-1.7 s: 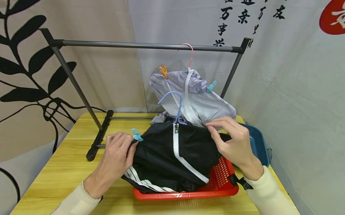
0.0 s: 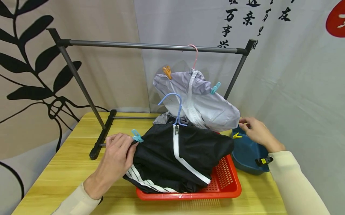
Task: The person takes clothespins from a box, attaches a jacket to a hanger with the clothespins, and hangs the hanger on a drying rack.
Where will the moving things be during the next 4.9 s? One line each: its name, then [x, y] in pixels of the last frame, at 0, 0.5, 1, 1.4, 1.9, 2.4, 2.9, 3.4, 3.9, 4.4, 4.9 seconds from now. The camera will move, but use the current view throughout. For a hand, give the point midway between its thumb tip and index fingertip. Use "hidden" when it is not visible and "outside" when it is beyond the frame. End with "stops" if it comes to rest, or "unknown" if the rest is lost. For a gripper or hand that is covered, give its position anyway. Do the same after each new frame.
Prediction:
yellow clothespin: [237, 136] [237, 136] [237, 137] [237, 137] [238, 138] [241, 142] [242, 144] [245, 140] [247, 136] [252, 124] [241, 126]
right hand: [235, 123] [233, 133] [234, 135] [235, 139] [234, 139] [237, 143] [239, 144] [241, 139] [241, 137] [246, 127] [233, 130]

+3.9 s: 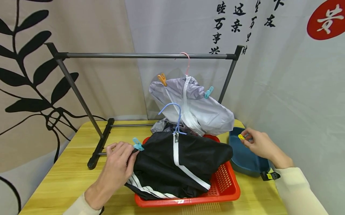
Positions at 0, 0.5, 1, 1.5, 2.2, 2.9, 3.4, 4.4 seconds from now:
yellow clothespin: [241, 137] [245, 126] [232, 129] [215, 135] [210, 136] [210, 137] stops
right hand: [238, 140] [241, 129] [228, 132] [214, 137] [210, 136] [209, 135] [210, 135] [206, 135]

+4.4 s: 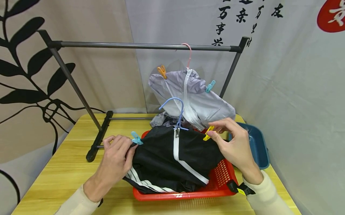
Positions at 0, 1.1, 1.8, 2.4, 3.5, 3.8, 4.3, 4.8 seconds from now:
black jacket with white stripes: [177, 159] [177, 159] [178, 159] [178, 159] [179, 156] [179, 154] [182, 151] [183, 151]
blue hanger: [181, 116] [182, 116] [182, 116] [182, 116] [188, 111] [193, 109] [198, 103] [199, 103]
yellow clothespin: [209, 133] [211, 134] [212, 134] [212, 134] [218, 131] [221, 129] [224, 127] [225, 126]
light blue clothespin: [137, 139] [137, 138] [138, 138] [138, 138] [146, 130] [150, 125] [157, 116] [158, 115]
left hand: [132, 148] [133, 147] [133, 147] [135, 145] [123, 141] [119, 144] [131, 152] [135, 153]
right hand: [206, 130] [209, 144] [210, 143] [211, 143] [216, 140] [219, 139] [222, 137] [223, 137]

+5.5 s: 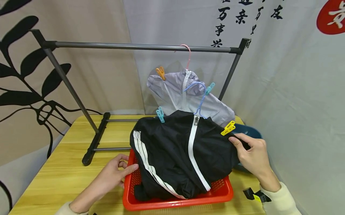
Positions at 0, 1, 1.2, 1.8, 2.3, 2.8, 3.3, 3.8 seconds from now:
black jacket with white stripes: [184, 153] [179, 147] [179, 146] [175, 143] [174, 143] [174, 143] [178, 146] [176, 148]
blue hanger: [202, 102] [213, 93] [215, 92] [217, 90] [214, 90] [213, 89] [205, 92] [201, 95]
yellow clothespin: [228, 128] [236, 124] [237, 123] [238, 122] [235, 122] [234, 121] [228, 122] [225, 124]
light blue clothespin: [161, 115] [168, 100] [169, 98] [169, 95] [167, 96] [167, 95] [161, 99] [160, 103]
red plastic basket: [178, 174] [134, 171] [124, 171] [112, 171] stops
left hand: [133, 162] [89, 163] [80, 163] [67, 166] [81, 156] [126, 165] [141, 165] [137, 156]
right hand: [226, 139] [232, 134] [233, 133] [232, 133] [229, 133] [228, 131] [224, 133] [222, 135]

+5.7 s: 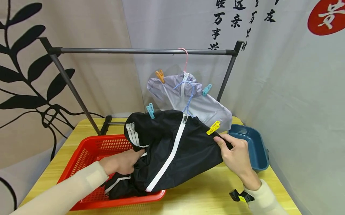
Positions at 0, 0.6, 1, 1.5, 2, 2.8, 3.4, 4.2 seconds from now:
black jacket with white stripes: [170, 152] [172, 147] [179, 140] [190, 124] [192, 124] [192, 114] [186, 119] [183, 124]
blue hanger: [190, 102] [196, 95] [205, 90] [218, 74] [214, 75] [220, 63] [203, 70] [193, 75]
yellow clothespin: [213, 128] [218, 125] [224, 123] [236, 113] [236, 112] [238, 105] [226, 104] [217, 107]
light blue clothespin: [150, 110] [155, 103] [161, 96] [167, 80] [164, 82] [165, 68] [161, 78] [155, 84]
left hand: [137, 160] [137, 147] [143, 137] [158, 123] [167, 133] [149, 117] [175, 140] [156, 136]
right hand: [211, 139] [215, 135] [220, 133] [230, 123] [229, 121] [230, 115] [221, 114] [214, 117]

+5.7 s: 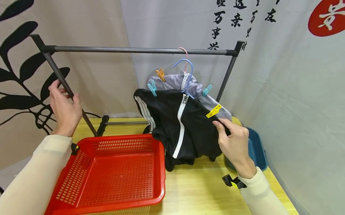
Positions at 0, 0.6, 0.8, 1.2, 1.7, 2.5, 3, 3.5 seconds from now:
black jacket with white stripes: [181, 125] [180, 125] [180, 125] [178, 123] [174, 118] [163, 112] [164, 117] [164, 117]
blue hanger: [190, 78] [188, 78] [187, 78] [184, 73] [181, 66] [163, 57] [162, 64] [163, 64]
yellow clothespin: [214, 111] [213, 111] [212, 110] [208, 104] [204, 98] [186, 87] [185, 93] [185, 93]
light blue clothespin: [153, 88] [152, 88] [151, 88] [151, 84] [149, 77] [137, 69] [138, 75] [137, 75]
right hand: [210, 121] [210, 121] [209, 120] [206, 115] [201, 108] [185, 96] [183, 102] [188, 104]

